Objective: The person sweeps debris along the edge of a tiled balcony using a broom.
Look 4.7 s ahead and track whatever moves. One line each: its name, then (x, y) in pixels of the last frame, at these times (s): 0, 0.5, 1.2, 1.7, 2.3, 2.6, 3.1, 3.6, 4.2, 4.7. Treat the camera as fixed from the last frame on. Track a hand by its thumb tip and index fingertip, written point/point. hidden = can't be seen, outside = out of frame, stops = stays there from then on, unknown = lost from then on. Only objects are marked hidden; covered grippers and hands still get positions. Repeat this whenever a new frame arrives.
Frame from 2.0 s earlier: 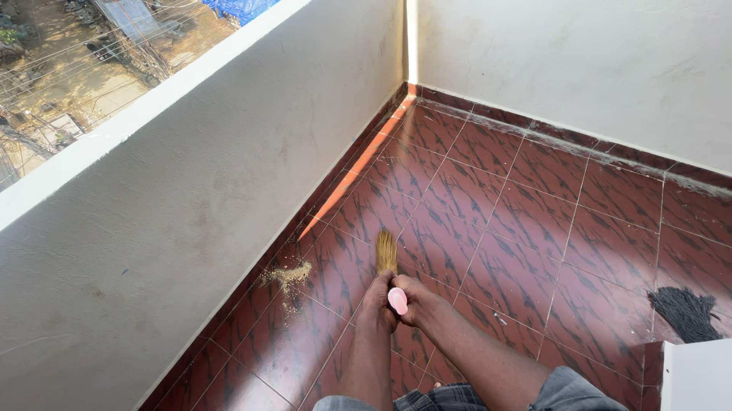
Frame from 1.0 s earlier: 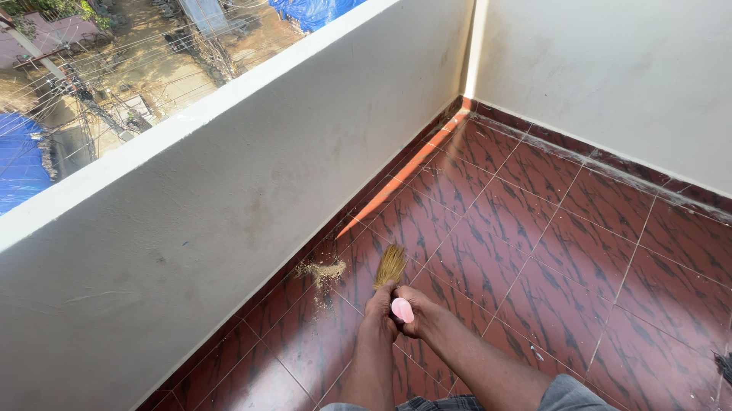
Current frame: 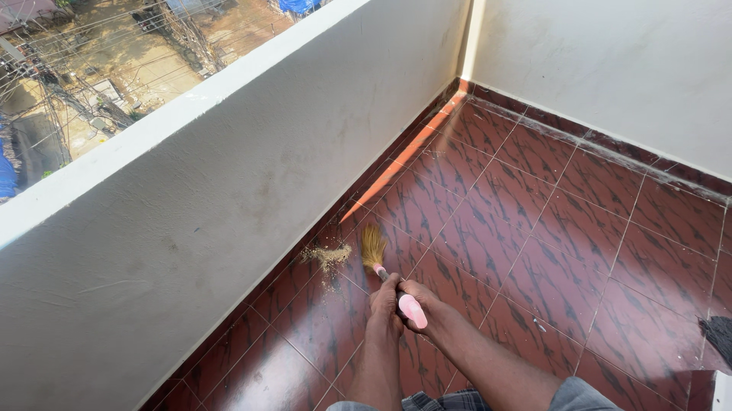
grass broom with pink handle: (383, 275) (392, 267) (411, 240) (399, 252) (400, 250) (399, 250) (404, 249) (405, 248) (396, 239) (406, 244)
left hand: (398, 276)/(398, 284) (398, 266)/(401, 275) (412, 240)/(419, 249) (401, 249)/(406, 255) (404, 245)/(410, 255) (404, 245)/(410, 256) (403, 246)/(410, 252) stops
right hand: (390, 281)/(385, 287) (394, 276)/(388, 279) (408, 251)/(403, 257) (400, 255)/(396, 260) (402, 254)/(397, 258) (402, 254)/(397, 258) (389, 257)/(381, 257) (390, 257)/(383, 257) (397, 251)/(391, 251) (401, 253)/(398, 259)

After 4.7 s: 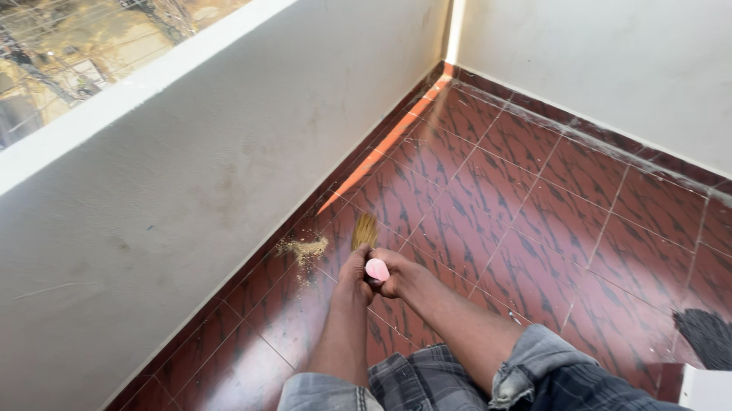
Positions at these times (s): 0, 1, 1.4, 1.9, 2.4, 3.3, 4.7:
grass broom with pink handle: (368, 245) (358, 254) (372, 232) (387, 248) (429, 230) (436, 215) (433, 147)
left hand: (365, 241)/(373, 249) (372, 242)/(376, 250) (384, 233)/(387, 241) (405, 240)/(408, 249) (441, 230)/(443, 236) (458, 204)/(455, 214) (440, 148)/(441, 153)
right hand: (363, 254)/(359, 260) (368, 251)/(363, 258) (377, 242)/(371, 249) (409, 248)/(403, 253) (438, 238)/(430, 241) (458, 211)/(453, 216) (440, 154)/(437, 162)

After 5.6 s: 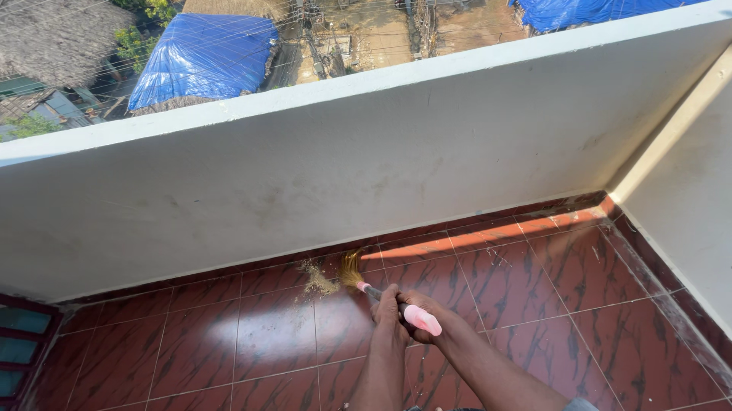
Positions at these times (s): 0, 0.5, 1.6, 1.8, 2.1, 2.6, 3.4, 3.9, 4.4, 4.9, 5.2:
grass broom with pink handle: (375, 293) (363, 302) (561, 264) (605, 240) (632, 224) (609, 210) (560, 215) (532, 227) (478, 253) (432, 268) (436, 264)
left hand: (395, 286)/(395, 294) (377, 302)/(383, 306) (574, 250)/(572, 257) (616, 234)/(616, 240) (635, 217)/(637, 224) (619, 208)/(620, 216) (564, 217)/(568, 222) (533, 228)/(540, 236) (479, 252)/(489, 264) (449, 266)/(452, 270) (460, 252)/(459, 259)
right hand: (392, 294)/(383, 304) (372, 308)/(364, 319) (556, 255)/(556, 258) (602, 239)/(593, 240) (623, 229)/(614, 231) (609, 214)/(600, 215) (565, 219)/(559, 222) (537, 235)/(532, 241) (481, 261)/(475, 265) (448, 273)/(444, 283) (462, 258)/(458, 272)

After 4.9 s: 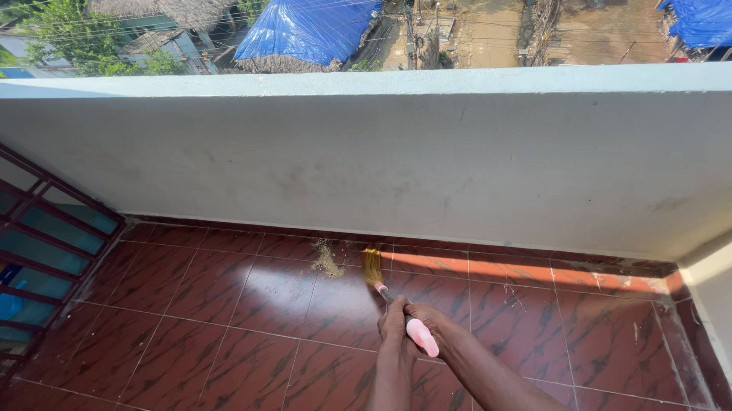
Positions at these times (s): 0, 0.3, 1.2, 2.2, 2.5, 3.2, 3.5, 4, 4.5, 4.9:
grass broom with pink handle: (385, 295) (383, 293) (514, 296) (372, 289) (379, 289) (539, 297) (579, 288) (509, 277) (445, 268) (391, 284)
left hand: (403, 298)/(407, 303) (413, 289)/(414, 295) (533, 294)/(529, 299) (389, 284)/(391, 289) (417, 287)/(412, 293) (587, 301)/(567, 308) (604, 290)/(591, 293) (540, 278)/(538, 284) (466, 266)/(465, 271) (418, 281)/(419, 286)
right hand: (396, 305)/(389, 313) (406, 297)/(396, 309) (518, 302)/(509, 303) (378, 288)/(371, 297) (404, 293)/(391, 306) (574, 312)/(563, 316) (588, 289)/(577, 292) (527, 281)/(518, 287) (454, 269)/(447, 275) (409, 286)/(399, 297)

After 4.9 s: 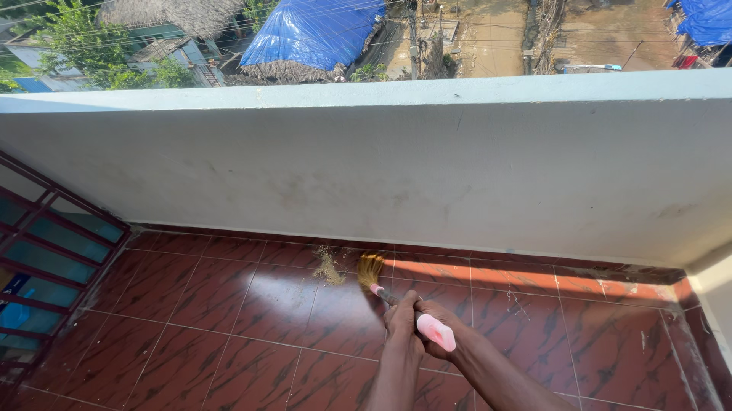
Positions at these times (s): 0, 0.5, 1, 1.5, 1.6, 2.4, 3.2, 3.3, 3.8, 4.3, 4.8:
grass broom with pink handle: (388, 298) (368, 329) (376, 329) (304, 288) (285, 285) (242, 298) (273, 314) (271, 310) (279, 311) (260, 319) (256, 316)
left hand: (416, 295)/(417, 299) (393, 337)/(392, 342) (377, 325)/(379, 330) (305, 277)/(305, 284) (290, 273)/(289, 281) (245, 286)/(240, 293) (273, 301)/(276, 310) (274, 301)/(279, 309) (273, 301)/(281, 311) (262, 321)/(271, 328) (253, 323)/(257, 331)
right hand: (406, 301)/(396, 312) (379, 340)/(368, 351) (367, 332)/(360, 336) (291, 287)/(290, 286) (276, 281)/(276, 284) (233, 285)/(234, 284) (259, 307)/(262, 303) (261, 307)/(262, 304) (267, 308)/(264, 307) (253, 323)/(245, 327) (247, 326)/(243, 328)

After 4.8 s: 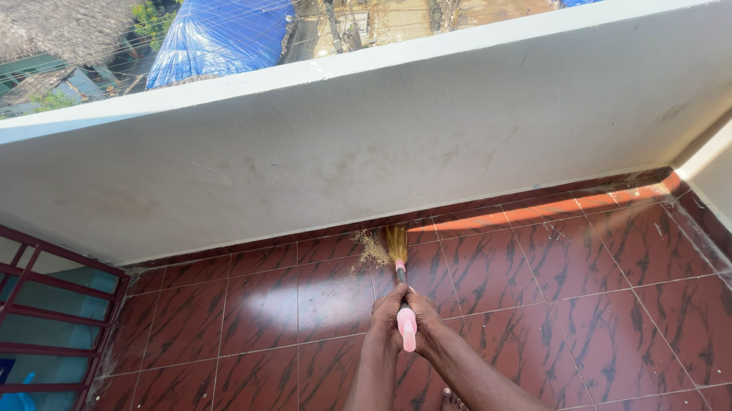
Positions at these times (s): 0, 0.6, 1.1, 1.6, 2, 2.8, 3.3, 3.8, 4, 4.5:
grass broom with pink handle: (401, 277) (353, 291) (333, 285) (343, 305) (332, 305) (322, 327) (303, 304) (302, 311) (297, 311) (300, 286)
small pile of tan debris: (373, 249) (373, 249) (346, 247) (324, 256) (325, 257) (314, 261) (293, 255) (276, 250) (276, 250) (285, 246)
left hand: (405, 283)/(410, 291) (357, 293)/(356, 302) (346, 302)/(347, 306) (338, 308)/(347, 321) (340, 316)/(344, 321) (331, 335)/(337, 342) (310, 321)/(312, 324) (304, 325)/(304, 332) (294, 324)/(294, 332) (301, 303)/(303, 306)
right hand: (395, 291)/(389, 297) (348, 293)/(340, 300) (336, 301)/(328, 304) (332, 314)/(326, 317) (333, 318)/(324, 322) (314, 338)/(307, 342) (306, 319)/(300, 320) (296, 322)/(289, 324) (288, 325)/(281, 325) (296, 299)/(292, 299)

